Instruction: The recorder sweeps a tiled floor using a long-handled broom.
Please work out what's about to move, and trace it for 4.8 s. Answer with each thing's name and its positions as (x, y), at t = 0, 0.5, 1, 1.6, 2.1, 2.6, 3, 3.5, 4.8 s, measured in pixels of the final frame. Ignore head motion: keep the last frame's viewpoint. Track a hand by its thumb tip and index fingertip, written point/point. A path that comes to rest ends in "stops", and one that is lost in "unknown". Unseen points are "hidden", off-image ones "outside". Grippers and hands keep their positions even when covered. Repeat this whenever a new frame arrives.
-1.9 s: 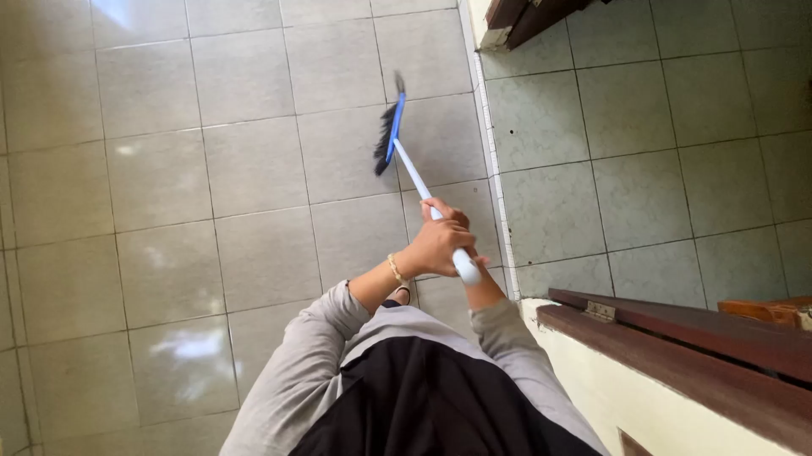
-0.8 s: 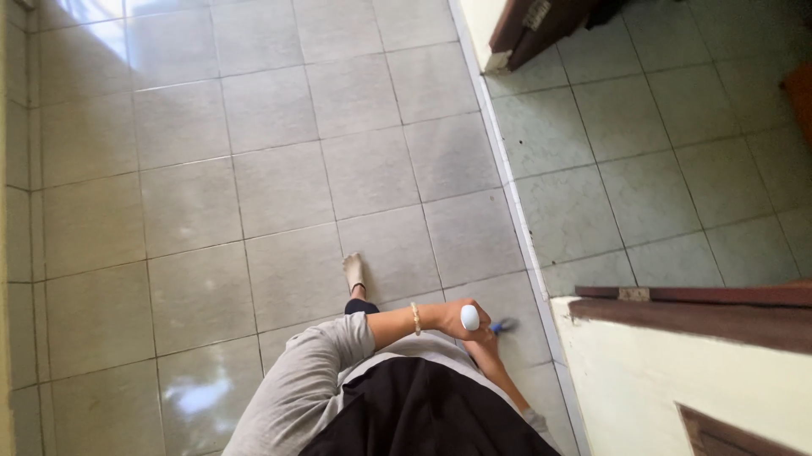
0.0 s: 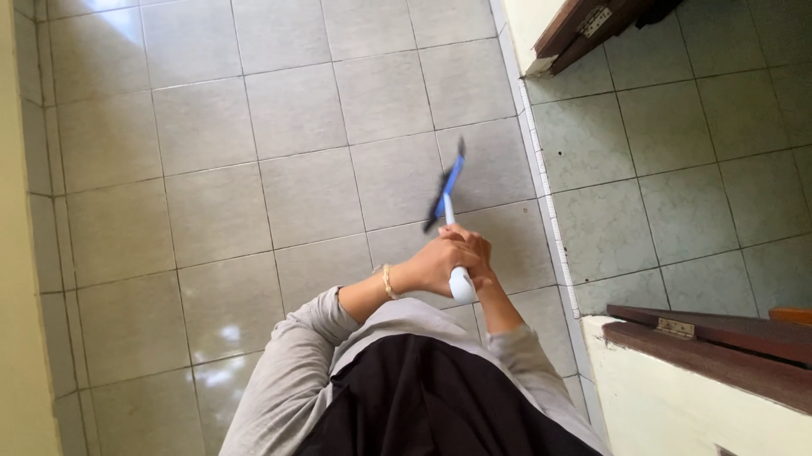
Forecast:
long-handled broom with blue head and black bristles: (449, 213) (463, 281) (419, 189) (523, 247) (551, 262) (535, 127) (550, 31) (620, 120) (643, 85)
left hand: (482, 287)/(472, 279) (473, 294)/(460, 290) (468, 252)/(460, 246) (557, 251)/(530, 253) (581, 250)/(569, 251) (559, 120)/(546, 122) (599, 87)/(579, 82) (617, 81)/(595, 88) (794, 103)/(762, 105)
right hand: (446, 230)/(452, 228) (460, 294)/(471, 297) (452, 262)/(456, 260) (500, 256)/(504, 255) (534, 277)/(537, 290) (508, 143)/(513, 140) (535, 68)/(540, 67) (600, 142)/(605, 143) (640, 112)/(641, 109)

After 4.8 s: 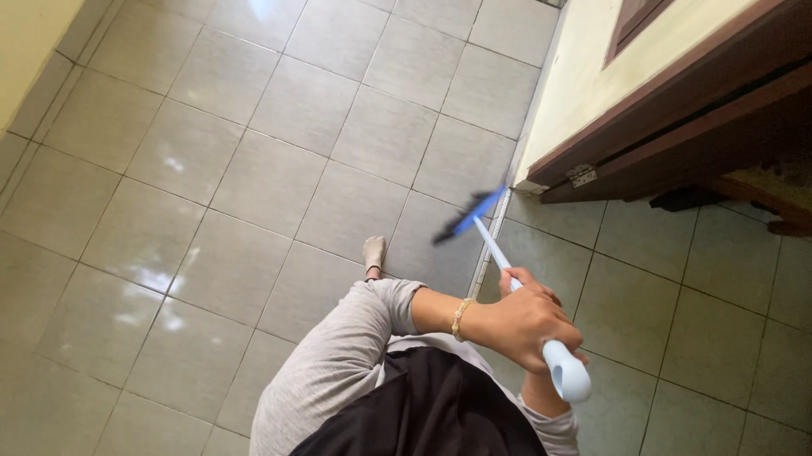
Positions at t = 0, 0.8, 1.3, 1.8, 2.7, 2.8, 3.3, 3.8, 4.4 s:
long-handled broom with blue head and black bristles: (499, 257) (536, 274) (468, 233) (447, 307) (371, 296) (369, 265) (395, 279) (432, 288) (464, 307)
left hand: (574, 368)/(552, 349) (517, 308)/(506, 304) (528, 298)/(503, 290) (466, 327)/(447, 320) (399, 295)/(398, 290) (397, 301)/(399, 286) (433, 358)/(432, 345) (469, 336)/(457, 335) (507, 391)/(489, 377)
right hand: (508, 281)/(512, 279) (508, 286)/(508, 279) (471, 247)/(471, 236) (445, 307)/(455, 290) (384, 282)/(388, 291) (382, 266)/(387, 267) (426, 303)/(426, 293) (448, 296)/(447, 290) (477, 331)/(474, 321)

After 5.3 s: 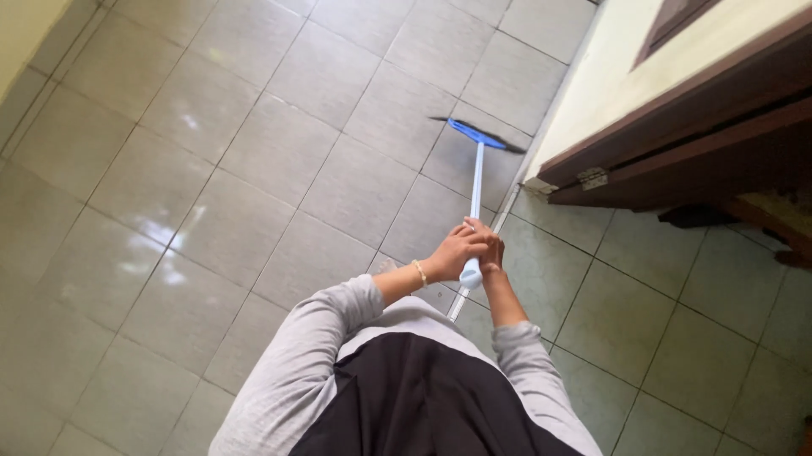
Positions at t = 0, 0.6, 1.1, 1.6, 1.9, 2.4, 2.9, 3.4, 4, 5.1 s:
long-handled broom with blue head and black bristles: (477, 193) (461, 200) (473, 110) (402, 220) (413, 260) (406, 314) (379, 317) (399, 230) (368, 329) (276, 286)
left hand: (486, 267)/(478, 258) (488, 250)/(480, 246) (494, 167)/(469, 124) (432, 188)/(427, 197) (436, 234)/(427, 246) (432, 294)/(417, 304) (402, 282)/(399, 286) (418, 231)/(414, 234) (399, 274)/(400, 289) (314, 268)/(316, 280)
right hand: (468, 232)/(468, 218) (462, 228)/(463, 222) (464, 148)/(458, 137) (466, 185)/(461, 169) (506, 160)/(487, 175) (463, 217)/(466, 224) (415, 270)/(422, 273) (413, 298)/(420, 291) (428, 331)/(422, 330) (316, 384)/(321, 365)

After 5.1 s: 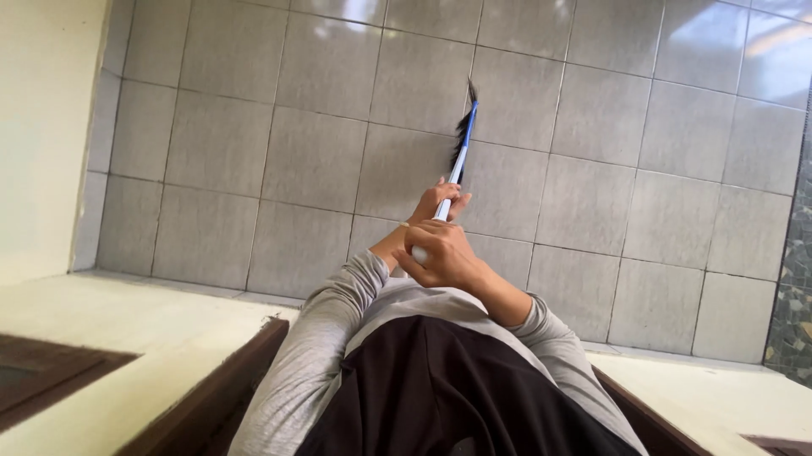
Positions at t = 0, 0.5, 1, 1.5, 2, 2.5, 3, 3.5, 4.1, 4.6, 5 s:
long-handled broom with blue head and black bristles: (455, 175) (362, 154) (465, 110) (442, 13) (293, 29) outside outside outside outside outside outside
left hand: (467, 197)/(454, 202) (414, 159)/(398, 169) (494, 146)/(475, 153) (469, 80)/(448, 86) (349, 57)/(337, 65) (424, 18)/(413, 23) outside outside outside outside outside
right hand: (397, 254)/(416, 252) (433, 157)/(433, 165) (466, 141)/(479, 152) (408, 46)/(428, 50) (343, 11)/(347, 28) outside outside outside outside outside outside

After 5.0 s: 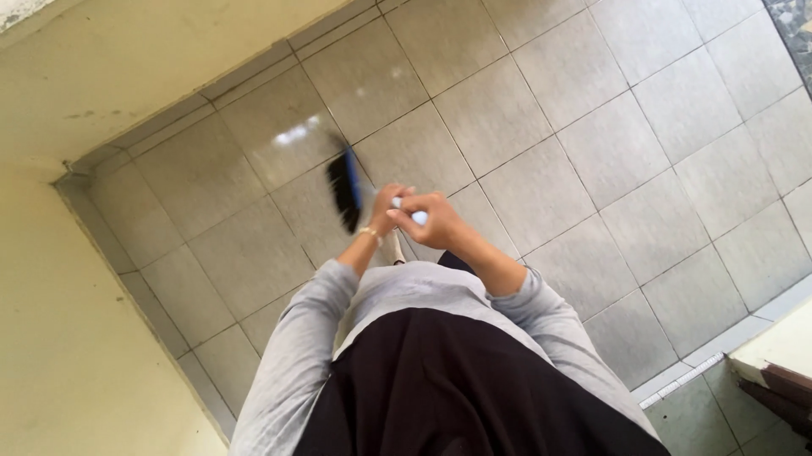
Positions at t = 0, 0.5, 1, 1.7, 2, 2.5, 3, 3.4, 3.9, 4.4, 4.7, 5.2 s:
long-handled broom with blue head and black bristles: (377, 198) (417, 158) (312, 181) (502, 49) (517, 61) (412, 110) (496, 41) (383, 60) (240, 78) (326, 15) outside outside
left hand: (414, 200)/(407, 199) (447, 182)/(436, 190) (355, 185)/(352, 190) (524, 90)/(513, 98) (542, 99)/(528, 105) (449, 131)/(446, 129) (517, 94)/(514, 93) (439, 88)/(431, 90) (307, 88)/(295, 84) (394, 55)/(394, 44) (425, 23)/(428, 13) outside
right hand: (393, 217)/(405, 221) (406, 239)/(425, 242) (368, 185)/(379, 188) (488, 92)/(504, 97) (539, 73)/(549, 77) (496, 89)/(495, 100) (482, 60)/(500, 65) (448, 10)/(455, 25) (300, 40)/(310, 49) outside/(369, 6) outside outside

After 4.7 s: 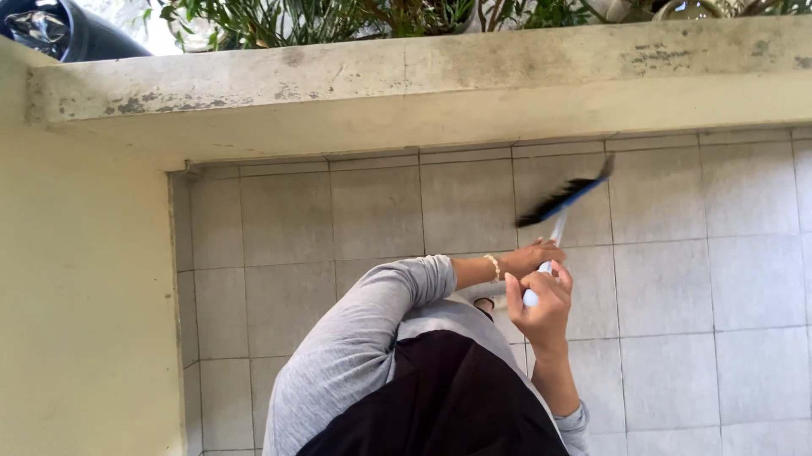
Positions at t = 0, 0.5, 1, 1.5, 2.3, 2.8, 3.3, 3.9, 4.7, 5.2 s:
long-handled broom with blue head and black bristles: (557, 233) (536, 250) (594, 272) (738, 280) (621, 239) (748, 270) (644, 231) outside outside outside
left hand: (551, 279)/(558, 269) (578, 289)/(572, 282) (616, 311)/(615, 304) (717, 336)/(683, 324) (596, 282)/(597, 279) (685, 300)/(657, 287) (627, 270)/(622, 258) (783, 322)/(783, 317) (794, 267)/(788, 256) (783, 250)/(790, 245)
right hand: (513, 273)/(524, 291) (664, 322)/(658, 325) (702, 317)/(688, 323) (733, 333)/(750, 355) (702, 278)/(695, 298) (712, 273)/(721, 291) (760, 272)/(747, 280) outside outside outside

